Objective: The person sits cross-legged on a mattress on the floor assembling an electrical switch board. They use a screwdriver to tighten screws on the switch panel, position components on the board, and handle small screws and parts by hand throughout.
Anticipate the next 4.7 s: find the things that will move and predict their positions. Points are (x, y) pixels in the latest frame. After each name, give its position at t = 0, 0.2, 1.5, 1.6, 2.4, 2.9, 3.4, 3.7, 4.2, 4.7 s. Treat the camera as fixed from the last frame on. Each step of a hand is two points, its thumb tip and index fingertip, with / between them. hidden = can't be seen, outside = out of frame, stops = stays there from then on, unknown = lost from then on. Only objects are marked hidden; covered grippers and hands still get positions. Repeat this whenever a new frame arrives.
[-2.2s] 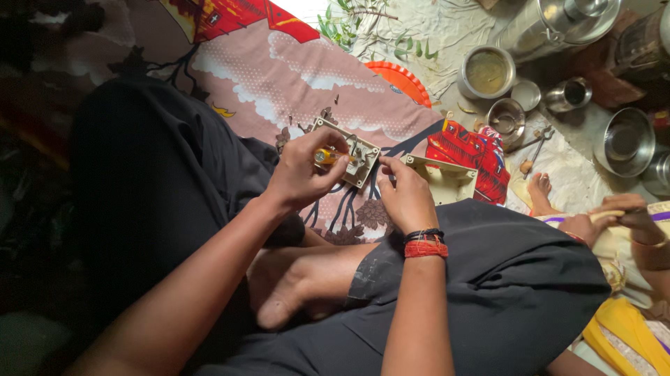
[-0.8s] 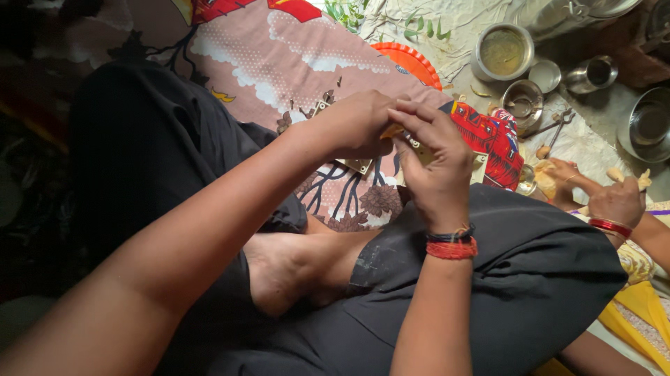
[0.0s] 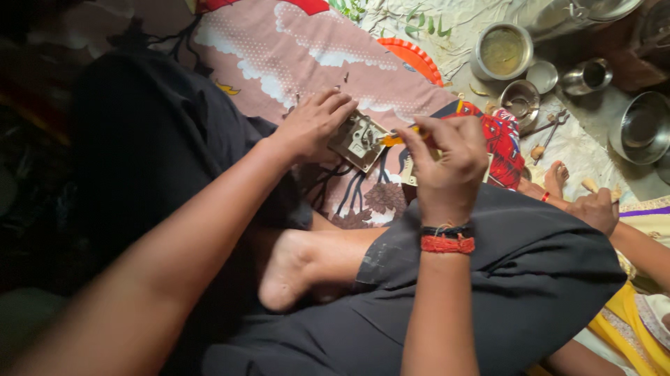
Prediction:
yellow-handled screwdriver: (400, 137) (402, 141) (413, 132) (413, 132) (406, 134) (405, 133) (403, 134) stops
left hand: (334, 162)/(355, 102) (344, 153)/(356, 99) (355, 159)/(352, 107) (355, 159)/(353, 108) (352, 158)/(353, 106) (355, 160)/(352, 107) (353, 155)/(351, 106) (351, 155)/(351, 103) (347, 152)/(351, 101) (348, 149)/(353, 101)
right hand: (401, 131)/(420, 119) (406, 131)/(434, 135) (421, 136)/(437, 111) (422, 135)/(438, 109) (404, 134)/(422, 118) (404, 130)/(428, 122) (400, 130)/(420, 119) (403, 131)/(422, 115) (395, 124)/(415, 115) (401, 123)/(418, 119)

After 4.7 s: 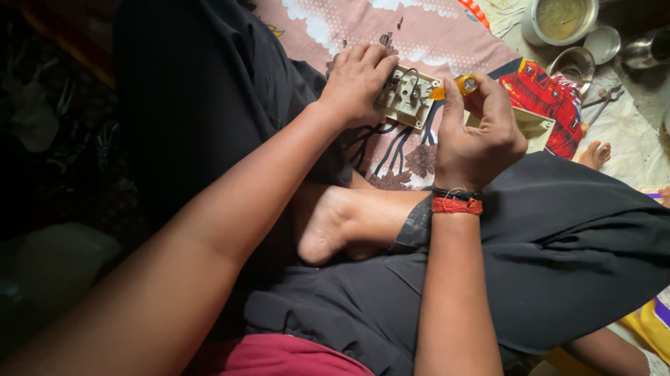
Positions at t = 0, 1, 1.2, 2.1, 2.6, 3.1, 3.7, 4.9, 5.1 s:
yellow-handled screwdriver: (451, 89) (450, 94) (450, 93) (460, 94) (513, 98) (522, 102) (504, 130) (464, 110) (467, 110)
left hand: (383, 111)/(394, 58) (387, 113)/(395, 62) (387, 114)/(395, 63) (390, 117)/(396, 61) (389, 117)/(398, 60) (383, 119)/(396, 49) (337, 64)/(339, 61) (354, 48)/(347, 53) (357, 41)/(345, 53)
right hand: (453, 81)/(474, 78) (446, 88)/(471, 84) (447, 89)/(470, 84) (466, 85)/(487, 93) (554, 97)/(554, 97) (568, 101)/(571, 92) (523, 94)/(516, 104) (444, 99)/(446, 102) (445, 99)/(448, 103)

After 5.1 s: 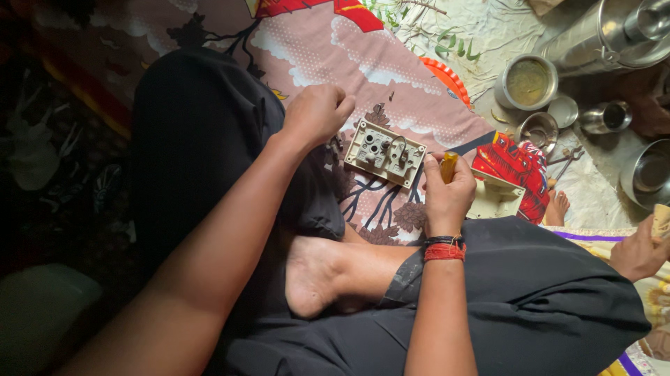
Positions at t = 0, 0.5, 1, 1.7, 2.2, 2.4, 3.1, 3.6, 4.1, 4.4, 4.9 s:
yellow-handled screwdriver: (448, 167) (450, 168) (452, 171) (449, 169) (442, 169) (427, 165) (427, 166) (458, 163) (360, 102) (357, 111) (360, 122)
small brass part: hidden hidden hidden hidden (353, 112) (358, 111) (370, 110) hidden hidden hidden hidden
left hand: (351, 100)/(339, 108) (331, 87)/(335, 82) (332, 87)/(335, 87) (334, 127)/(337, 124) (347, 117)/(352, 107) (360, 120)/(367, 118) (367, 103)/(381, 108) (338, 103)/(346, 93) (372, 122)/(373, 112) (370, 119)/(365, 116) (368, 134)/(367, 123)
right hand: (429, 156)/(432, 159) (432, 159)/(435, 160) (433, 161)/(436, 163) (430, 160)/(433, 161) (417, 160)/(429, 153) (400, 167)/(421, 145) (402, 167)/(424, 147) (465, 147)/(456, 139) (381, 149)/(416, 117) (364, 195)/(383, 158) (365, 197)/(383, 158)

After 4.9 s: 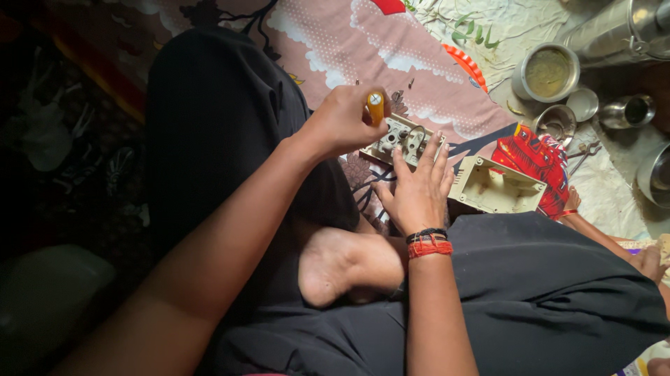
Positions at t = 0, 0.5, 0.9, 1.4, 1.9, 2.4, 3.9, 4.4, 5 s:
yellow-handled screwdriver: (375, 111) (376, 117) (378, 119) (379, 119) (395, 116) (396, 126) (406, 118) stops
left hand: (383, 123)/(383, 112) (377, 128)/(383, 116) (377, 132)/(384, 122) (378, 133)/(385, 122) (392, 131)/(398, 112) (382, 136)/(395, 116) (404, 131)/(407, 111) (405, 135)/(408, 107) (397, 130)/(410, 108)
right hand: (376, 187)/(396, 148) (375, 187)/(396, 147) (375, 187)/(395, 147) (375, 186)/(395, 147) (377, 186)/(396, 148) (403, 116)/(397, 101) (401, 112)/(417, 105) (410, 110)/(423, 97) (408, 125)/(401, 95)

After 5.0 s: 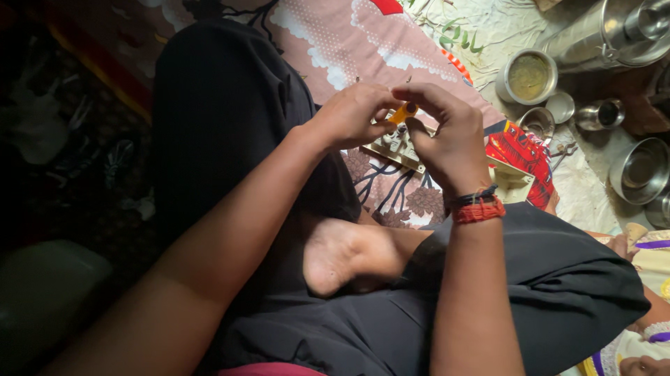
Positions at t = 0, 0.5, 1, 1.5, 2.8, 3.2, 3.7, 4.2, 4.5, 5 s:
yellow-handled screwdriver: (402, 113) (403, 112) (399, 109) (404, 114) (396, 111) (447, 108) hidden hidden hidden (458, 147)
left hand: (393, 127)/(405, 106) (395, 129)/(400, 110) (394, 124)/(398, 104) (395, 129)/(401, 108) (393, 126)/(398, 108) (371, 126)/(381, 117) (373, 126)/(368, 126) (377, 124)/(371, 118) (351, 86)/(342, 89) (349, 80)/(349, 74)
right hand: (406, 121)/(400, 92) (397, 121)/(397, 89) (382, 122)/(400, 93) (394, 114)/(404, 97) (385, 120)/(396, 89) (477, 94)/(497, 70) (425, 148)/(420, 132) (377, 180)/(382, 148) (386, 173)/(389, 143) (482, 137)/(498, 118)

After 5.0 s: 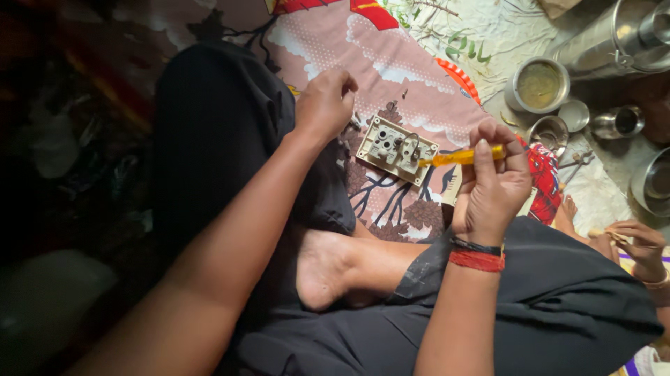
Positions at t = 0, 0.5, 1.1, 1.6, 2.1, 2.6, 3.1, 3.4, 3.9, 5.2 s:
yellow-handled screwdriver: (459, 158) (442, 147) (437, 150) (429, 146) (429, 147) (424, 147) (432, 148) (438, 145) (419, 143) (406, 123)
left hand: (350, 93)/(351, 87) (387, 123)/(393, 116) (388, 126)/(395, 119) (390, 128)/(394, 120) (390, 127)/(394, 119) (391, 128)/(394, 120) (396, 136)/(400, 127) (415, 151)/(417, 137) (402, 139)/(412, 125) (397, 139)/(398, 131)
right hand: (483, 148)/(499, 129) (456, 138)/(469, 127) (448, 149)/(455, 137) (436, 150)/(438, 136) (436, 152)/(438, 132) (428, 149)/(426, 130) (424, 144)/(444, 135) (410, 130)/(449, 145) (423, 145)/(432, 123) (442, 154)/(442, 134)

